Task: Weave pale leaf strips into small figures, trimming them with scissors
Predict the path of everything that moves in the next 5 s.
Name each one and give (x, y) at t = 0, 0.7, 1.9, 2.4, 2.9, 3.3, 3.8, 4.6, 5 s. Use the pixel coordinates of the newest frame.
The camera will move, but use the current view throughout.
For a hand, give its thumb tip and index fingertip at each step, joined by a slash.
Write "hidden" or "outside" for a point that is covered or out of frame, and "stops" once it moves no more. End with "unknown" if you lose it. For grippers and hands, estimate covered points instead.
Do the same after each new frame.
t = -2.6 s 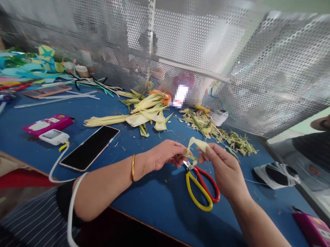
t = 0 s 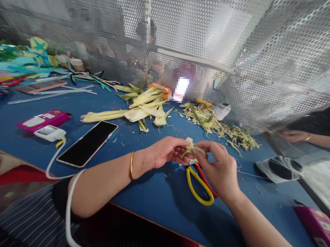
woven pale leaf strips: (190, 148) (190, 148) (196, 165) (196, 163) (192, 152) (191, 151) (183, 138) (183, 137) (186, 140)
left hand: (191, 144)/(194, 153) (195, 142)/(194, 151) (203, 169)/(199, 170) (204, 171)/(204, 175) (195, 147)/(199, 157) (192, 148)/(196, 158) (184, 134)/(190, 139) (181, 132)/(188, 137) (186, 137)/(192, 145)
right hand: (196, 150)/(195, 151) (197, 149)/(197, 151) (190, 144)/(194, 151) (200, 135)/(200, 141) (203, 145)/(198, 142) (200, 146)/(200, 152) (190, 156)/(187, 155) (186, 162)/(192, 171) (192, 148)/(189, 152)

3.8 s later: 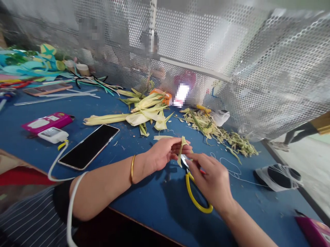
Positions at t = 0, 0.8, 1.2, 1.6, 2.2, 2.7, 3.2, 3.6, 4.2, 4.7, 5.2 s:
woven pale leaf strips: (183, 143) (183, 142) (186, 145) (186, 146) (186, 146) (185, 146) (185, 146) (184, 144) (186, 145) (191, 153) (193, 158)
left hand: (184, 140)/(190, 145) (181, 137)/(188, 142) (186, 142)/(192, 150) (186, 143)/(189, 152) (189, 144)/(190, 150) (194, 153)/(193, 154) (193, 153)/(193, 155) (192, 150)/(191, 151) (192, 149)/(188, 154) (199, 152)/(190, 158) (196, 158)/(189, 164)
right hand: (190, 161)/(187, 160) (186, 167)/(191, 176) (191, 154)/(188, 158) (198, 153)/(194, 156) (188, 161)/(182, 159) (192, 164)/(184, 163) (189, 169)/(181, 167) (200, 157)/(194, 152) (191, 156)/(191, 163) (195, 149)/(192, 156) (197, 149)/(201, 159)

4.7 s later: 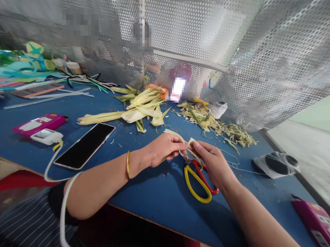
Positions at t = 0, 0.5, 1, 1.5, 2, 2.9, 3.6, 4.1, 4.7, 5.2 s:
woven pale leaf strips: (188, 146) (190, 152) (190, 157) (193, 161) (191, 159) (192, 161) (185, 147) (182, 140) stops
left hand: (195, 145)/(187, 151) (193, 151)/(186, 158) (194, 157)/(190, 166) (195, 164)/(191, 172) (197, 165)/(187, 173) (197, 163)/(191, 172) (191, 144)/(184, 150) (188, 140)/(184, 144) (186, 143)/(186, 142) (187, 144)/(186, 142)
right hand: (191, 143)/(189, 150) (193, 143)/(198, 152) (187, 146)/(184, 151) (187, 144)/(186, 153) (187, 145)/(188, 152) (191, 141)/(192, 149) (194, 143)/(195, 150) (188, 148)/(190, 155) (181, 155)/(176, 155) (184, 157)/(177, 163)

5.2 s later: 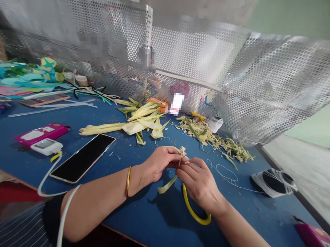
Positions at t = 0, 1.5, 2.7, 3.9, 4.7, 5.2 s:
woven pale leaf strips: (183, 154) (189, 169) (192, 172) (182, 159) (188, 161) (182, 151)
left hand: (187, 158)/(186, 156) (191, 169)/(187, 175) (191, 171)/(184, 178) (188, 157)/(190, 162) (190, 158)/(190, 164) (186, 153)/(184, 154)
right hand: (183, 172)/(177, 178) (192, 156)/(196, 167) (200, 160)/(199, 164) (177, 177)/(171, 177) (190, 157)/(192, 164) (188, 160)/(190, 159)

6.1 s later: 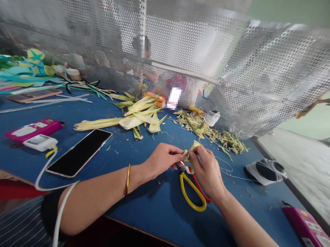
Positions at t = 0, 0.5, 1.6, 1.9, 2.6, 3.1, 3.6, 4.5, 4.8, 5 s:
woven pale leaf strips: (187, 154) (186, 156) (184, 151) (185, 152) (185, 156) (184, 160) (188, 169) (187, 167) (184, 157) (183, 156)
left hand: (187, 157)/(190, 159) (189, 163)/(189, 164) (184, 154)/(183, 152) (185, 155)/(184, 154) (185, 160)/(184, 158) (183, 162)/(184, 165) (184, 169)/(184, 175) (192, 168)/(188, 170) (188, 156)/(183, 158) (187, 157)/(183, 160)
right hand: (192, 151)/(193, 160) (189, 151)/(190, 159) (209, 145)/(204, 148) (194, 149)/(195, 160) (185, 156)/(191, 166) (184, 155)/(185, 160) (193, 149)/(194, 155) (192, 150)/(192, 153) (190, 154)/(188, 154) (189, 155)/(188, 160)

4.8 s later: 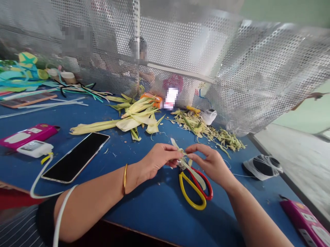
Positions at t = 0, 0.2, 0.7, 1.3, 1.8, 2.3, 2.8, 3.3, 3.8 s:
woven pale leaf strips: (182, 156) (181, 156) (179, 150) (181, 150) (180, 150) (175, 148) (177, 151) (176, 151) (187, 166)
left hand: (186, 156)/(182, 158) (185, 157)/(181, 159) (183, 153)/(179, 154) (182, 151)/(176, 153) (183, 148)/(177, 154) (180, 146)/(178, 148) (182, 153)/(181, 152) (183, 154)/(183, 154) (191, 169)/(186, 175)
right hand: (188, 153)/(186, 153) (187, 154)/(186, 159) (178, 165)/(171, 163) (172, 164)/(170, 164) (169, 174)/(169, 179) (184, 152)/(185, 152) (185, 156)/(186, 164) (190, 154)/(190, 160) (182, 155)/(185, 159)

